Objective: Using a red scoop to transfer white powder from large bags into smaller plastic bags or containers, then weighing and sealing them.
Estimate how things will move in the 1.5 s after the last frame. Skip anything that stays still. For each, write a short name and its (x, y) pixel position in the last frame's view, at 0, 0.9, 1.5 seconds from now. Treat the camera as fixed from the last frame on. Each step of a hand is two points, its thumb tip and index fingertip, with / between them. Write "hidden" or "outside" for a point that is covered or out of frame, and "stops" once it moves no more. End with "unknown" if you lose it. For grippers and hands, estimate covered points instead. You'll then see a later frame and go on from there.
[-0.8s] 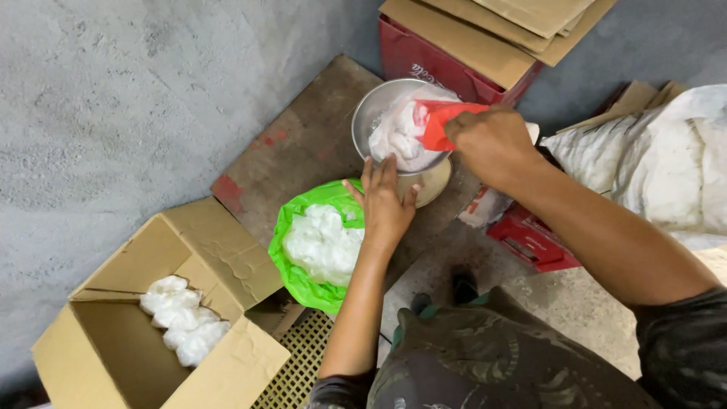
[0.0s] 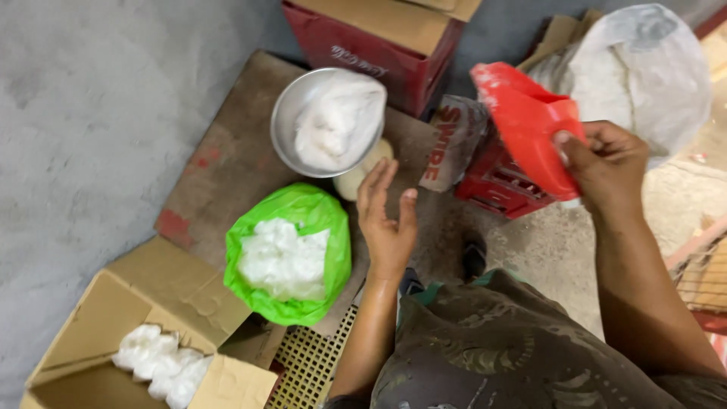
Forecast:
red plastic scoop: (532, 127) (697, 116) (669, 106)
left hand: (409, 189)/(393, 162) (623, 135)/(612, 96) (618, 149)/(605, 107)
right hand: (562, 134)/(564, 136) (721, 128)/(726, 121) (680, 118)/(690, 112)

